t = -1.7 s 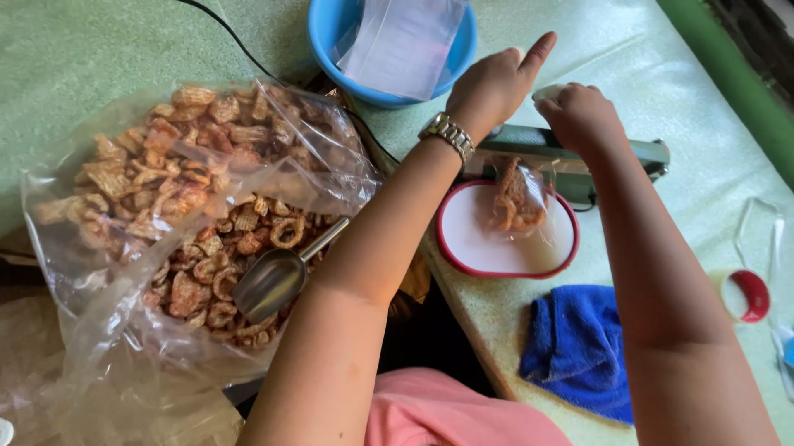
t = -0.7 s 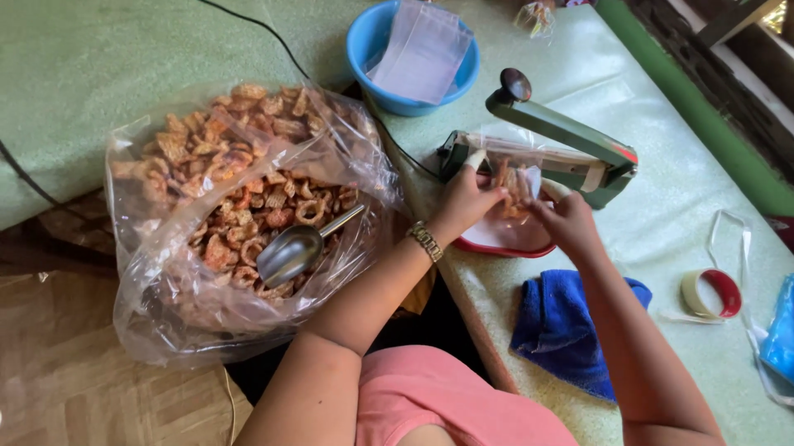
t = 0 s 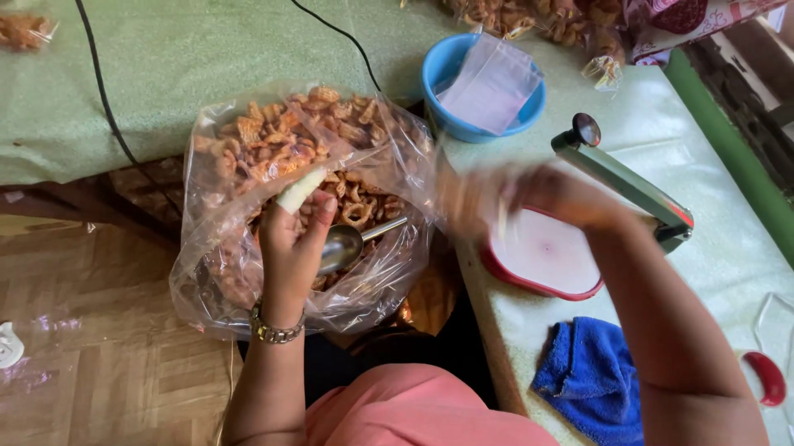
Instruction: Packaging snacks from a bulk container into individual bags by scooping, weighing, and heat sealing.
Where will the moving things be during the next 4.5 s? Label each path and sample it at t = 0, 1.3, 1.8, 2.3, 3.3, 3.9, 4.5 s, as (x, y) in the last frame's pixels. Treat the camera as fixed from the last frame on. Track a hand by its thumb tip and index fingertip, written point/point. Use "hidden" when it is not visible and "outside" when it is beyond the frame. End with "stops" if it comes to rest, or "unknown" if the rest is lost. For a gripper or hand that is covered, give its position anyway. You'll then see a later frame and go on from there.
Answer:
small clear snack bag: hidden (503, 85) (398, 143) (241, 229) (229, 244) (235, 237) (296, 228)
metal scoop: (344, 245) (344, 245) (344, 245) (347, 249) (317, 255) (338, 251) (358, 222)
left hand: (333, 201)/(330, 195) (473, 87)/(477, 81) (356, 133)/(349, 146) (228, 216)/(219, 204) (209, 227)/(204, 215) (196, 242)/(202, 213) (288, 236)/(289, 225)
right hand: (519, 201)/(508, 210) (474, 341)/(459, 307) (414, 259)/(412, 251) (394, 234)/(395, 242) (363, 262)/(368, 268) (377, 259)/(386, 270) (399, 242)/(410, 237)

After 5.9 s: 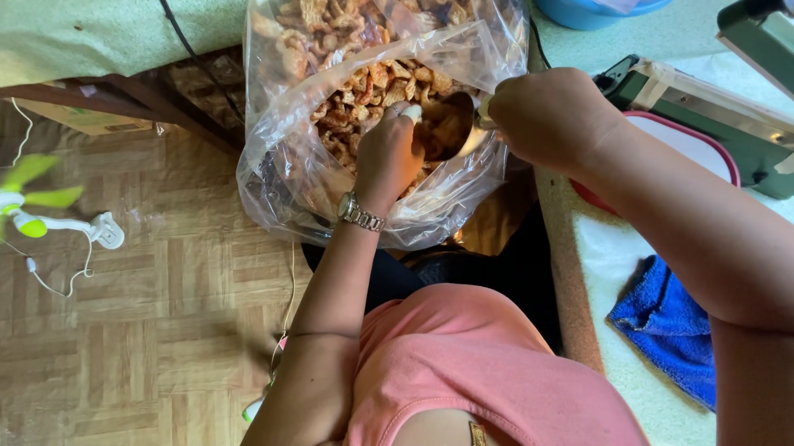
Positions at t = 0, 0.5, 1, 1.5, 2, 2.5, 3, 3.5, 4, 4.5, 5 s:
small clear snack bag: (414, 142) (391, 133) (344, 131) (434, 122) (655, 126) (638, 121) (489, 127) (380, 102) (444, 112) (700, 132) (740, 141)
metal scoop: (452, 126) (471, 97) (384, 144) (392, 139) stops
curved orange snack piece: hidden hidden hidden hidden hidden (642, 125) (505, 121) (520, 122) hidden hidden hidden
left hand: (415, 145)/(409, 136) (378, 133)/(371, 112) (326, 115)/(318, 84) (433, 79)/(466, 61) (645, 184)/(670, 106) (586, 142)/(583, 98) (471, 143)/(457, 125) (404, 130)/(365, 88) (463, 158)/(435, 96) (660, 186)/(700, 78) (674, 152)/(705, 22)
right hand: (520, 112)/(519, 120) (532, 115)/(565, 124) (434, 162)/(437, 165) (446, 130)/(473, 34) (763, 125)/outside (721, 148)/outside (521, 128)/(535, 122) (557, 124)/(569, 74) (479, 122)/(484, 71) (650, 155)/(740, 100) (703, 157)/outside

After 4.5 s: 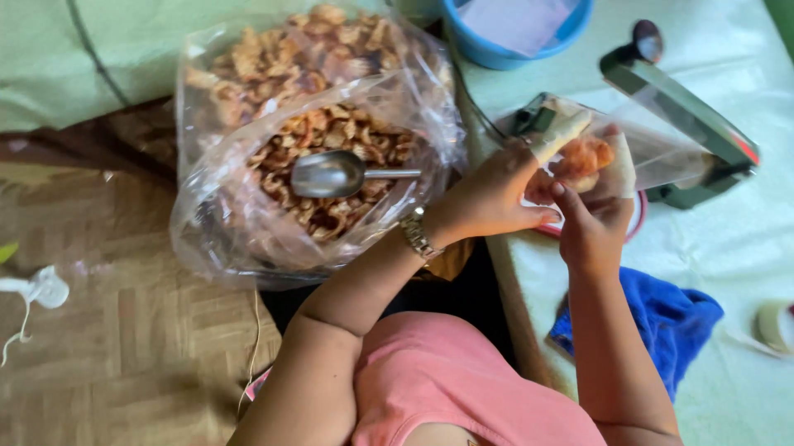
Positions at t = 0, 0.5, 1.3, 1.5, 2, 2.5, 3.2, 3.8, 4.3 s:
small clear snack bag: (589, 159) (640, 159) (655, 154) (646, 154) (630, 166) (625, 170) (548, 133) (605, 180) (592, 167)
green heat sealer with lever: (664, 142) (664, 142) (664, 142) (664, 142) (664, 142) (664, 142) (664, 142) (664, 142) (635, 127)
left hand: (561, 209)/(573, 115) (552, 183)/(550, 75) (624, 207)/(652, 116) (623, 199)/(650, 113) (646, 138)/(655, 102) (662, 133)/(673, 111) (494, 72)/(488, 48) (587, 108)/(592, 83) (579, 79)/(604, 82)
right hand: (553, 180)/(618, 129) (603, 178)/(680, 143) (626, 194)/(702, 150) (632, 195)/(706, 141) (649, 155)/(701, 118) (670, 148)/(713, 102) (577, 41)/(534, 34) (669, 106)/(641, 91) (659, 109)/(623, 98)

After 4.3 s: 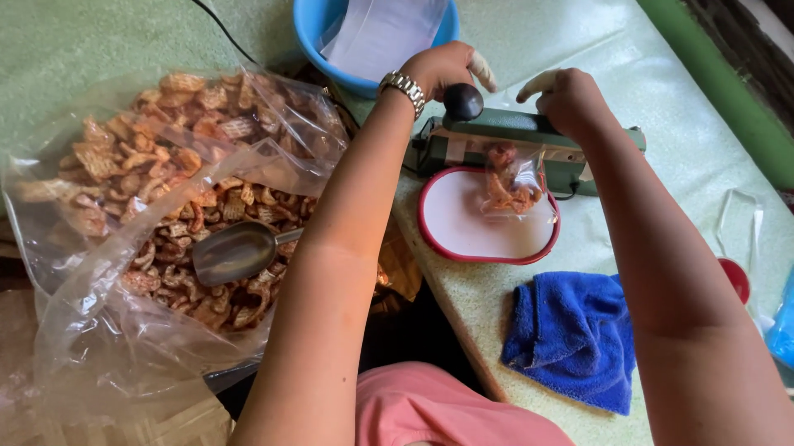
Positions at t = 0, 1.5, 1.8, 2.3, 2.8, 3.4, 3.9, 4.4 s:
small clear snack bag: (514, 183) (514, 183) (514, 183) (514, 183) (499, 176) (427, 241) hidden hidden
green heat sealer with lever: (533, 139) (542, 120) (525, 122) (513, 136) (528, 129) stops
left hand: (472, 96)/(497, 94) (523, 45)/(503, 55) (531, 28)/(485, 64) outside/(488, 23) (494, 129)/(481, 90) (346, 213)/(299, 170) unknown
right hand: (554, 111)/(519, 105) (513, 88)/(543, 114) (508, 88)/(525, 110) (521, 68)/(515, 74) (612, 42)/(598, 23) (433, 256)/(408, 181) (442, 30)/(425, 61) (389, 290)/(363, 272)

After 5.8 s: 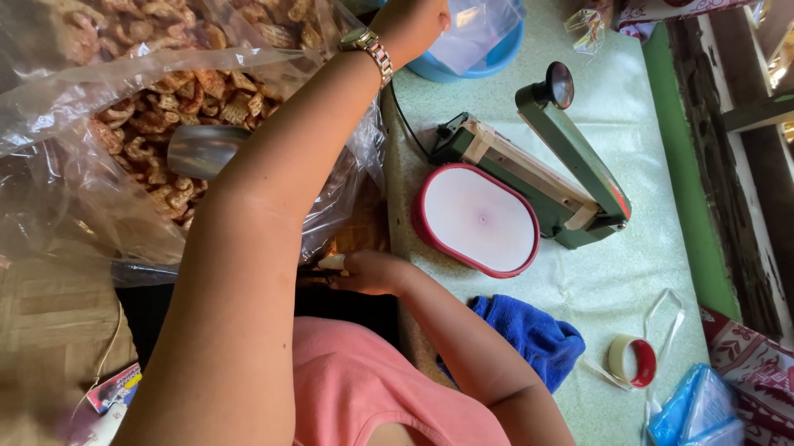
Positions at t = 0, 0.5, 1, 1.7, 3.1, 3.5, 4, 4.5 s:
small clear snack bag: (471, 25) (380, 102) (256, 207) (190, 222) (130, 214) (100, 192) (67, 177) (25, 188)
metal scoop: (206, 151) (206, 151) (206, 151) (195, 149) (257, 166) (258, 184) (219, 186) (215, 169)
right hand: (332, 287)/(332, 273) (329, 281)/(350, 281) (327, 301)/(314, 287) (280, 164)/(301, 155) (345, 150)/(346, 155) (344, 171)/(348, 170) (302, 191)/(315, 185) (297, 190)/(287, 181)

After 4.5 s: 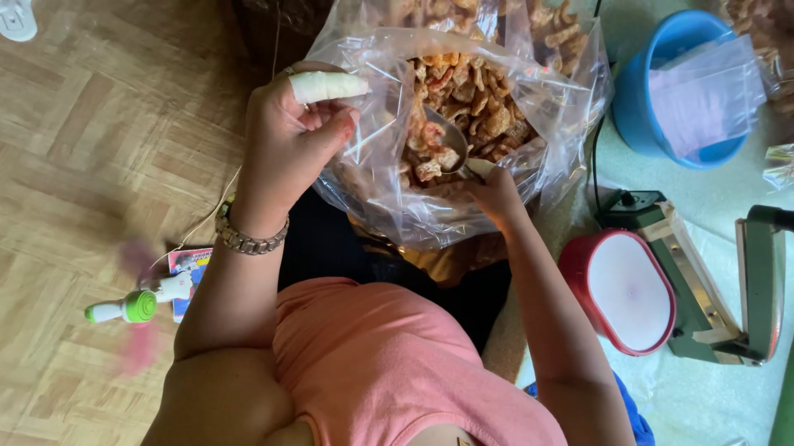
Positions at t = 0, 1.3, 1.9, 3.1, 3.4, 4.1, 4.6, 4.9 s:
small clear snack bag: (372, 118) (392, 103) (453, 117) (471, 144) (471, 144) (445, 90) (437, 82) (443, 91)
metal scoop: (438, 146) (481, 132) (516, 138) (514, 135) (514, 134) (471, 170) (439, 152) (437, 143)
large golden snack piece: hidden hidden hidden hidden hidden (461, 78) (452, 61) (462, 74)
left hand: (358, 112)/(358, 84) (376, 107)/(387, 66) (442, 118)/(447, 106) (470, 134)/(471, 129) (471, 129)/(469, 127) (433, 73)/(438, 56) (421, 51)/(443, 47) (436, 61)/(455, 66)
right hand: (461, 185)/(456, 175) (498, 182)/(500, 182) (537, 192)/(549, 167) (565, 147)/(597, 158) (566, 152)/(595, 158) (504, 205)/(513, 212) (476, 186)/(481, 191) (477, 148)/(492, 120)

